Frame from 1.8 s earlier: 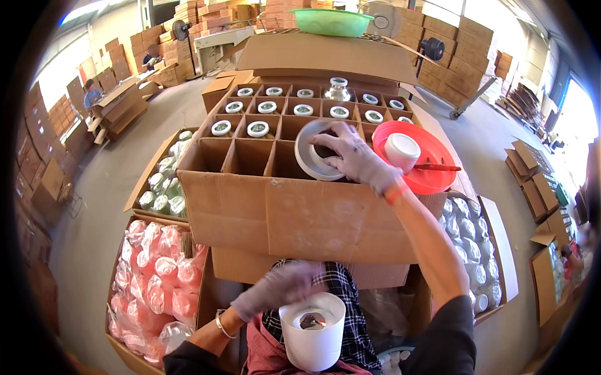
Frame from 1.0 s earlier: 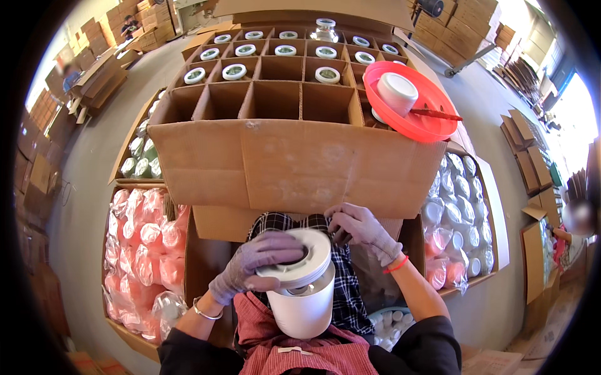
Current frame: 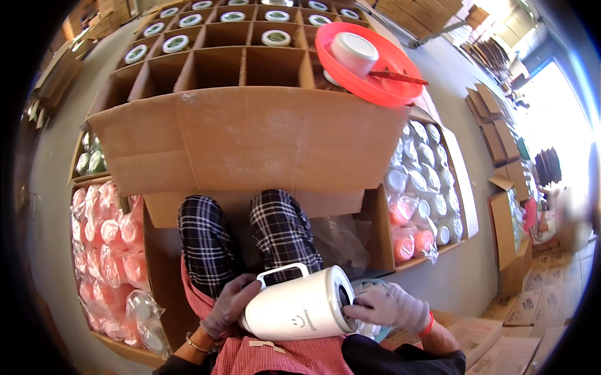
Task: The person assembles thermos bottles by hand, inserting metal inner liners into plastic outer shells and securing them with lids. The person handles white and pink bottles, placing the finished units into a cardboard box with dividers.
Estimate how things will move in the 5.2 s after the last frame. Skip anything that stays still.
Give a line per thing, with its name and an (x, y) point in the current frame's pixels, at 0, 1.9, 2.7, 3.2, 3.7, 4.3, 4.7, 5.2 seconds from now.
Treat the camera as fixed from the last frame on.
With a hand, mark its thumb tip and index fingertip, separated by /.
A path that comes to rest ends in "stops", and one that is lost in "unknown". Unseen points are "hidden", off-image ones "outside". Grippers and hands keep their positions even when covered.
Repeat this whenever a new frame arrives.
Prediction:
white thermos body with handle: (293, 307) (294, 245) (268, 252) (235, 217) (248, 260) (244, 231) (253, 283) (264, 243)
white round thermos base: (342, 300) (344, 240) (319, 225) (265, 172) (293, 227) (299, 190) (293, 258) (322, 213)
black screw plug: (345, 299) hidden hidden (268, 169) (294, 231) (299, 192) (295, 264) (322, 214)
red-handled two-prong tool: (398, 77) (398, 77) (398, 77) (410, 63) (358, 250) (377, 171) (346, 239) (341, 187)
left hand: (259, 283)/(265, 281) (289, 264)/(286, 246) (220, 213)/(230, 197) (203, 196)/(207, 191) (235, 227)/(245, 215) (194, 204)/(215, 205) (248, 252)/(259, 234) (216, 227)/(224, 215)
right hand: (346, 309)/(351, 296) (346, 200)/(319, 198) (306, 262)/(278, 210) (413, 68)/(412, 54) (344, 242)/(334, 239) (365, 158)/(353, 152) (343, 260)/(328, 269) (324, 203)/(334, 194)

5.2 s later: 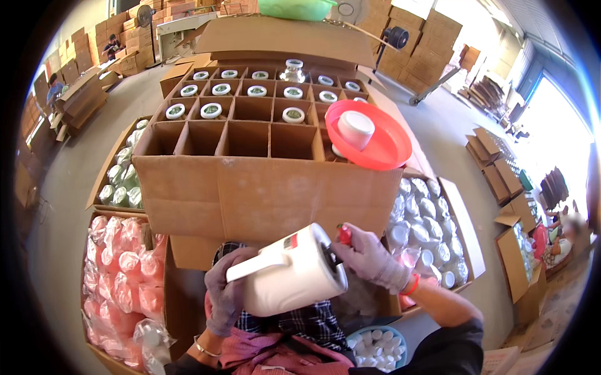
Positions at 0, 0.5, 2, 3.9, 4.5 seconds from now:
white thermos body with handle: (286, 274) (237, 224) (256, 313) (289, 307) (254, 274)
white round thermos base: (330, 257) (202, 165) hidden hidden hidden
red-handled two-prong tool: (344, 237) (395, 146) (388, 147) stops
small white stopper: hidden hidden hidden (284, 297) (281, 277)
left hand: (247, 265)/(252, 258) (267, 274)/(252, 254) (267, 340)/(278, 332) (298, 338)/(311, 326) (258, 310)/(267, 299)
right hand: (331, 248)/(338, 243) (399, 146)/(395, 140) (343, 344)/(354, 341) (292, 312)/(282, 275) (355, 142)/(359, 120)

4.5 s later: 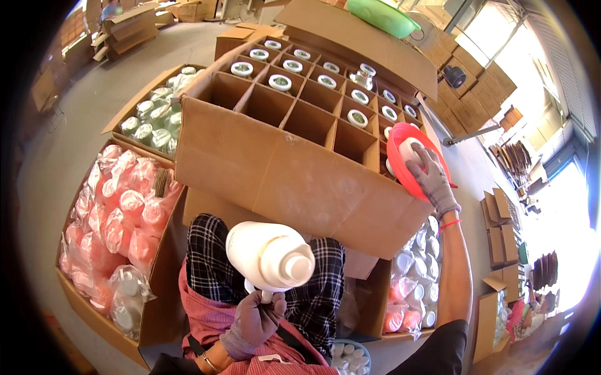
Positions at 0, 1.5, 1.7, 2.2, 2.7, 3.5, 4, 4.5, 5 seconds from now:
white thermos body with handle: (264, 256) (288, 305) (270, 321) (268, 315) (277, 322) (277, 322) (277, 322) (270, 313) (117, 282)
white cup lid: (411, 152) (304, 246) (285, 282) (284, 277) (287, 282) (287, 282) (287, 282) (273, 271) (92, 302)
clear plastic bag: hidden hidden hidden hidden (180, 203) (311, 172) (280, 278) (269, 305) (120, 290)
left hand: (263, 294)/(275, 285) (282, 292)/(291, 278) (225, 304)/(232, 290) (105, 312)/(99, 314) (142, 186)/(167, 180) (254, 194)/(263, 184) (244, 328)/(240, 301) (239, 315)/(237, 295) (129, 314)/(132, 304)
right hand: (408, 166)/(417, 147) (325, 222)/(307, 228) (300, 262)/(286, 257) (299, 259)/(287, 249) (197, 220)/(198, 211) (331, 230)/(342, 218) (314, 319)/(316, 311) (302, 355)/(299, 348) (177, 290)/(160, 280)

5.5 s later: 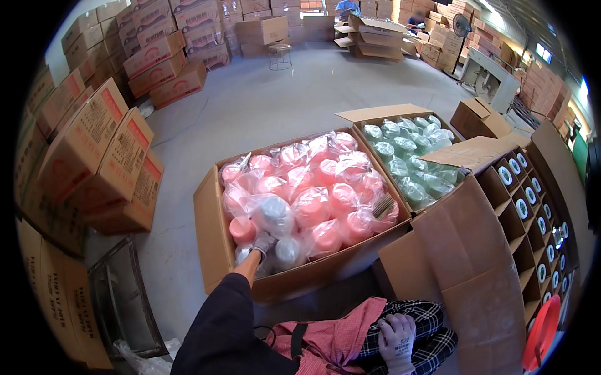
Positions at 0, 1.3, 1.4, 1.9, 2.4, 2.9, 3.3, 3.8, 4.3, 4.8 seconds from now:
pink thermos body with handle: (246, 240) (426, 335) (446, 348) (391, 358) (393, 372) (402, 372) (409, 372) (415, 368) (431, 363) (474, 371)
pink cup lid: (242, 229) (349, 350) (359, 357) (556, 322) (549, 329) stops
pink round thermos base: hidden (487, 324) (502, 340) (425, 352) (422, 358) (424, 355) (443, 347) (496, 321) (530, 283) (530, 283)
black screw plug: hidden hidden hidden (425, 352) (423, 356) (424, 354) (437, 339) (489, 322) (539, 280) (539, 280)
silver thermos liner: (542, 273) (542, 273) (542, 273) (542, 273) (542, 273) (542, 273) (542, 273) (542, 273) (538, 272) (575, 255)
left hand: (275, 237)/(271, 237) (366, 346)/(381, 320) (371, 374)/(397, 340) unknown
right hand: (382, 332)/(382, 324) (472, 361)/(483, 328) outside/(500, 345) (401, 359)/(421, 352) (407, 371)/(416, 366) outside/(452, 367) (425, 373)/(447, 343) (510, 320)/(519, 307) (542, 261)/(546, 257) unknown

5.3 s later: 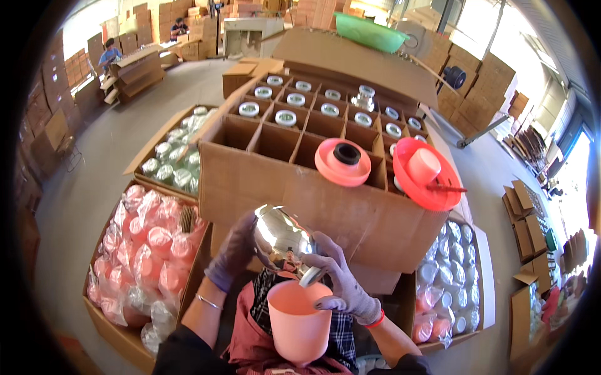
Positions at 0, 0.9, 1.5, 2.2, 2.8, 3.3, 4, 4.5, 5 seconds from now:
pink thermos body with handle: (300, 321) (288, 313) (262, 336) (242, 310) (298, 297) (301, 323) (309, 322) (310, 330) (321, 349)
pink round thermos base: (342, 163) (342, 163) (342, 163) (342, 163) (342, 163) (336, 164) (308, 276) (302, 314) (359, 368)
silver thermos liner: (285, 243) (193, 232) (221, 267) (259, 305) (282, 280) (299, 309) (311, 307) hidden hidden
left hand: (253, 217)/(274, 208) (183, 235)/(162, 206) (217, 324)/(224, 311) (248, 318)/(247, 297) (285, 300)/(299, 271) (299, 313)/(297, 302) (303, 306)/(319, 278) (297, 335)/(310, 306) (301, 329)/(304, 325)
right hand: (312, 312)/(310, 254) (292, 350)/(319, 299) (304, 371)/(306, 318) (256, 329)/(255, 273) (306, 334)/(314, 314) (336, 158)/(323, 135) (328, 271)/(321, 263) (309, 290)/(297, 281) (356, 357)/(365, 338)

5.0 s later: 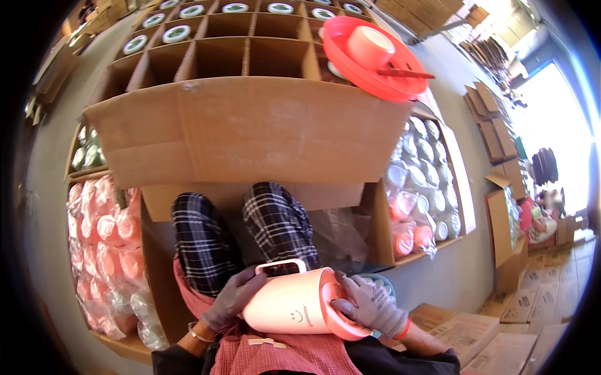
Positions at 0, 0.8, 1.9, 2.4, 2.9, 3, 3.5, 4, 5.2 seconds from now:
pink thermos body with handle: (289, 303) (282, 303) (271, 292) (265, 306) (266, 262) (266, 264) (266, 271) (266, 230) (286, 278)
pink round thermos base: (342, 309) (327, 301) (319, 274) (312, 294) (325, 241) (325, 236) (329, 230) (336, 199) (297, 223)
black screw plug: hidden hidden (333, 273) (330, 256) (328, 240) (327, 236) hidden hidden (302, 224)
left hand: (262, 279)/(265, 272) (263, 282)/(266, 276) (250, 268)/(256, 263) (260, 268)/(270, 270) (242, 251)/(248, 237) (236, 233)/(247, 227) (249, 231)/(252, 213) (281, 259)/(281, 218) (245, 241)/(253, 230)
right hand: (333, 302)/(339, 274) (319, 277)/(307, 262) (317, 301)/(308, 234) (315, 331)/(282, 278) (325, 239)/(312, 204) (337, 258)/(326, 188) (332, 263)/(301, 206) (331, 206)/(317, 180) (314, 278)/(269, 212)

